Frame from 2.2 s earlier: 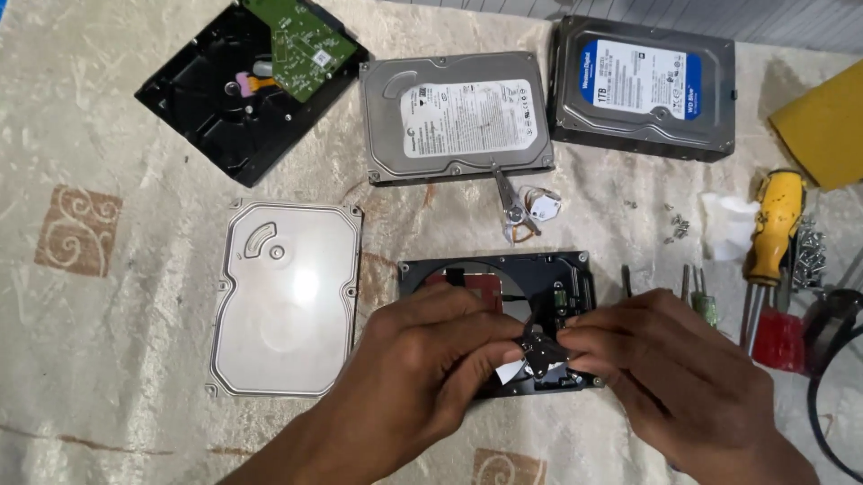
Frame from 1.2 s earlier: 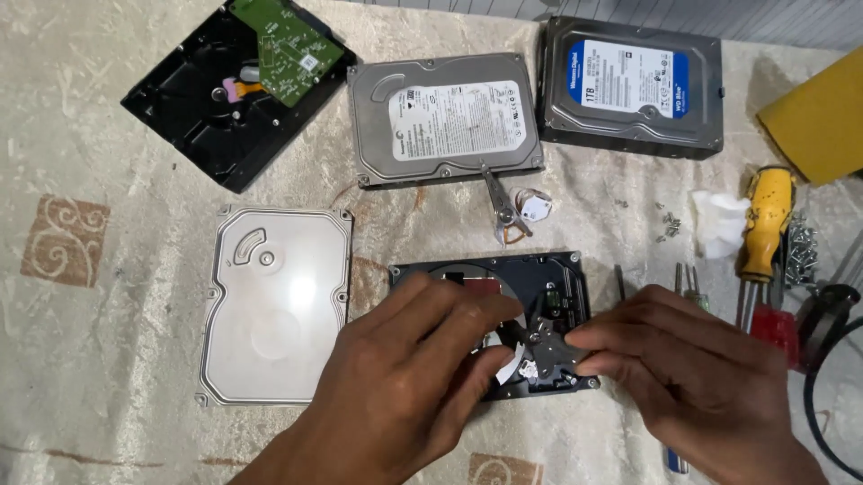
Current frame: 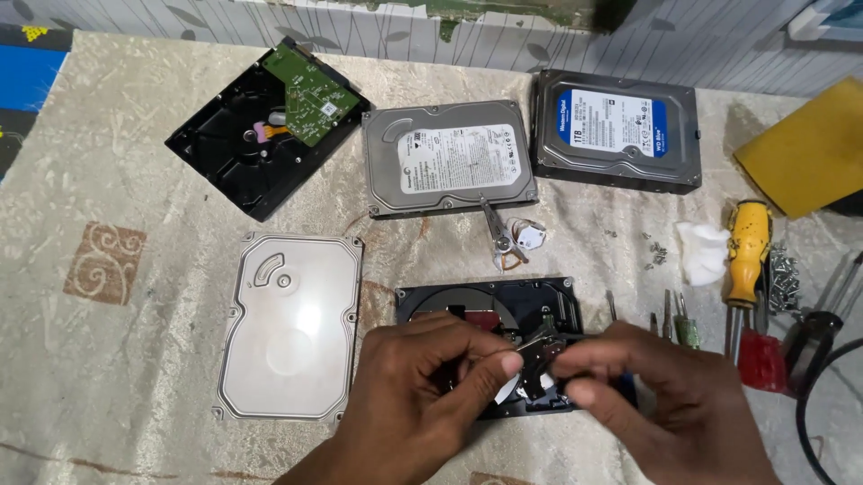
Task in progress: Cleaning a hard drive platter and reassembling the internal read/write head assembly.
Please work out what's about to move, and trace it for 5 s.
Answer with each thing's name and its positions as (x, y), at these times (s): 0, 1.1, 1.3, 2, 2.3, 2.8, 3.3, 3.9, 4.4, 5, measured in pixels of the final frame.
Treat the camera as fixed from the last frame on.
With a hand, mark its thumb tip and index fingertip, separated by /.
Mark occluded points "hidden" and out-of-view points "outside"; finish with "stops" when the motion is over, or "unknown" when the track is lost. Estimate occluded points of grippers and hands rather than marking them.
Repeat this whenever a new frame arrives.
metal actuator magnet bracket: (538, 356) (547, 366) (558, 373) (537, 358) (537, 358) (545, 359) (546, 355) (556, 379) (558, 379) (564, 399)
left hand: (521, 359)/(519, 365) (533, 378)/(520, 387) (541, 386)/(529, 400) (514, 364)/(510, 374) (515, 362)/(511, 372) (520, 361)/(517, 364) (513, 360)/(520, 366) (532, 375)/(539, 357) (530, 369)/(529, 365) (498, 358)/(521, 332)
right hand: (562, 390)/(554, 373) (550, 410)/(561, 400) (551, 399)/(588, 415) (631, 341)/(625, 338) (615, 352)/(603, 343) (584, 371)/(575, 351) (572, 382)/(572, 392) (590, 379)/(580, 388) (587, 369)/(584, 387) (586, 371)/(585, 392)

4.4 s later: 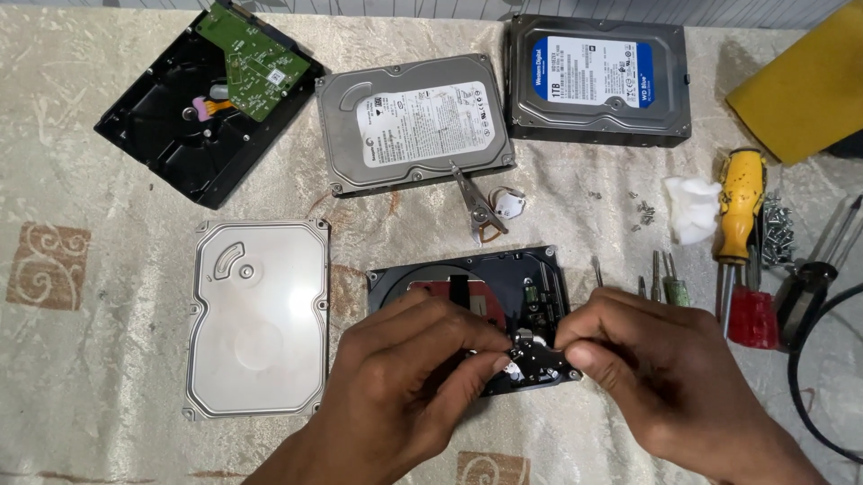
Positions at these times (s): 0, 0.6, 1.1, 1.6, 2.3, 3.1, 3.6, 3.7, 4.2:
metal actuator magnet bracket: (539, 360) (549, 376) (535, 373) (537, 375) (536, 366) (531, 370) (536, 387) (540, 389) (526, 427)
left hand: (506, 355)/(505, 350) (472, 345)/(495, 315) (464, 395)/(514, 333) (501, 373)/(512, 358) (491, 362)/(502, 348) (481, 369)/(508, 350) (533, 385)/(517, 355) (520, 384)/(520, 357) (535, 427)/(541, 393)
right hand: (571, 346)/(569, 364) (571, 347)/(571, 368) (569, 340)/(561, 361) (556, 335)/(547, 359) (541, 330)/(541, 346) (541, 345)/(548, 351) (554, 371)/(548, 369) (551, 384)/(544, 371) (579, 372)/(544, 326)

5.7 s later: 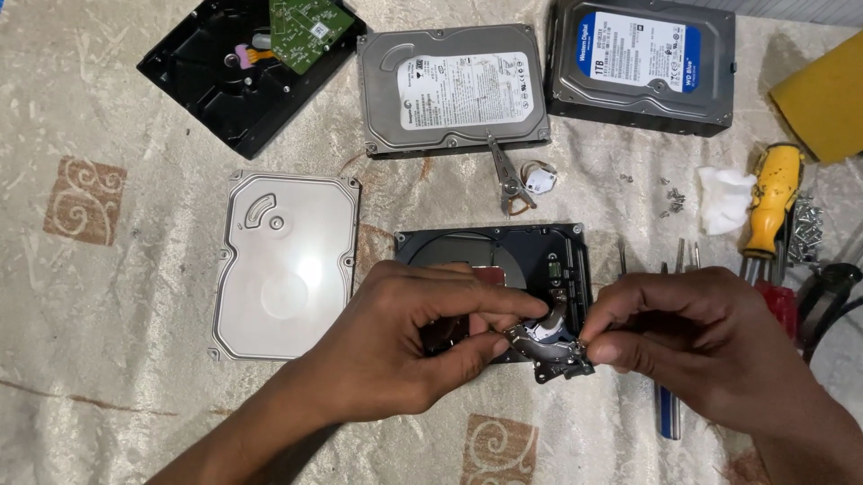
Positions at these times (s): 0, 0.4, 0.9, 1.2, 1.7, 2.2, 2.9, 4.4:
metal actuator magnet bracket: (550, 352) (552, 352) (554, 325) (543, 318) (545, 312) (544, 289) (559, 348) (575, 298)
left hand: (510, 341)/(542, 304) (517, 349)/(539, 300) (523, 331)/(534, 285) (525, 328)/(536, 292) (523, 321)/(527, 289) (499, 293)/(509, 269) (524, 319)/(555, 308) (551, 322)/(545, 306)
right hand: (591, 341)/(582, 341) (591, 344)/(584, 339) (594, 333)/(597, 310) (589, 340)/(601, 317) (582, 343)/(582, 325) (833, 233)/(787, 224) (584, 340)/(569, 317) (600, 315)/(596, 305)

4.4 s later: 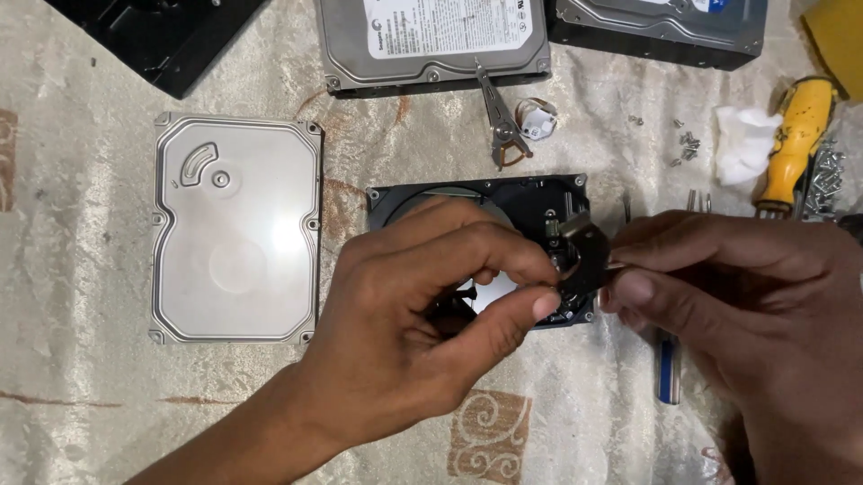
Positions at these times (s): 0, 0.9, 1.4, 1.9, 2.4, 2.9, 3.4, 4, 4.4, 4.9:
metal actuator magnet bracket: (583, 264) (572, 285) (563, 336) (556, 354) (566, 332) (580, 286) (570, 324) (576, 318) (561, 311) (551, 312)
left hand: (557, 297)/(549, 276) (547, 303)/(550, 291) (538, 341)/(534, 349) (534, 338)/(552, 320) (509, 301)/(531, 264) (575, 340)/(573, 300) (548, 323)/(533, 329) (545, 310)/(550, 305) (529, 335)/(534, 319) (521, 344)/(513, 311)
right hand: (608, 282)/(602, 270) (630, 304)/(592, 236) (631, 337)/(573, 287) (603, 360)/(589, 316) (605, 331)/(596, 303) (601, 318)/(625, 294) (640, 362)/(649, 330) (606, 317)/(600, 304) (592, 316)/(576, 303) (576, 324)/(572, 297)

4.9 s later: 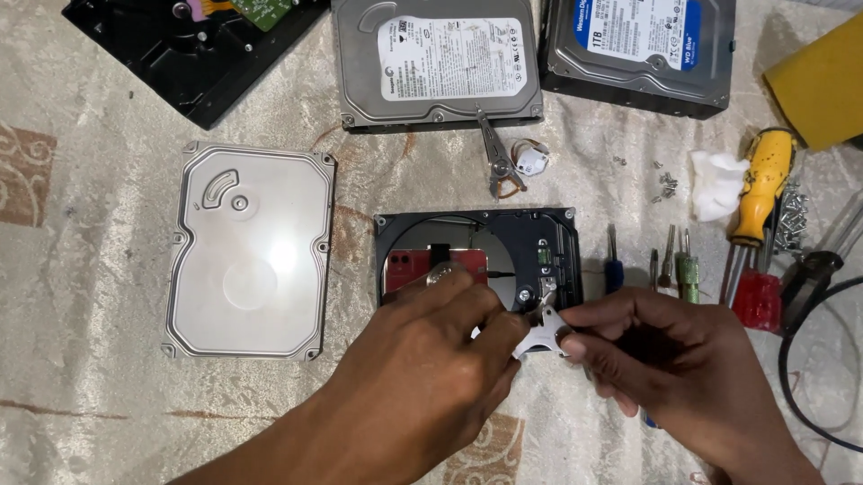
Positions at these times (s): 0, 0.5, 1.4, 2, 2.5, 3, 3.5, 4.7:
metal actuator magnet bracket: (543, 334) (541, 353) (557, 367) (573, 367) (576, 355) (571, 352) (571, 354) (584, 299)
left hand: (516, 363)/(509, 332) (513, 369)/(512, 347) (516, 374)/(528, 364) (544, 382)/(542, 356) (520, 346)/(517, 317) (517, 350)/(508, 336) (535, 346)/(514, 358) (552, 302)/(540, 292)
right hand: (567, 347)/(563, 321) (564, 386)/(562, 328) (566, 395)/(557, 337) (589, 390)/(583, 331) (597, 382)/(593, 313) (586, 376)/(583, 314) (580, 371)/(578, 318) (609, 333)/(608, 274)

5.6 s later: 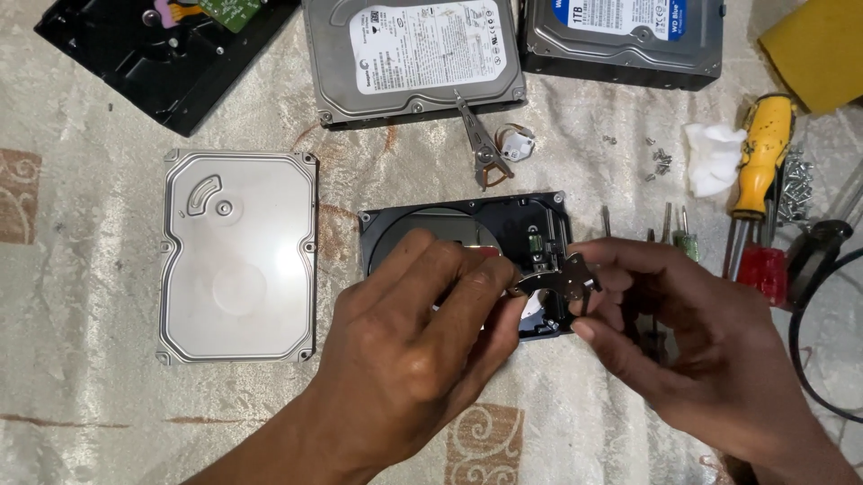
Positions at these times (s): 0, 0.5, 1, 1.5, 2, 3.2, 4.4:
metal actuator magnet bracket: (561, 279) (567, 297) (558, 310) (573, 324) (558, 312) (566, 325) (567, 312)
left hand: (528, 289)/(509, 268) (541, 310)/(529, 284) (555, 324)/(534, 312) (568, 345)/(546, 325) (549, 324)/(524, 318) (563, 336)/(524, 325) (551, 319)/(521, 322)
right hand: (581, 327)/(580, 252) (586, 326)/(603, 328) (585, 334)/(595, 318) (579, 362)/(588, 306) (596, 337)/(590, 312) (586, 344)/(605, 319) (582, 321)/(580, 302)

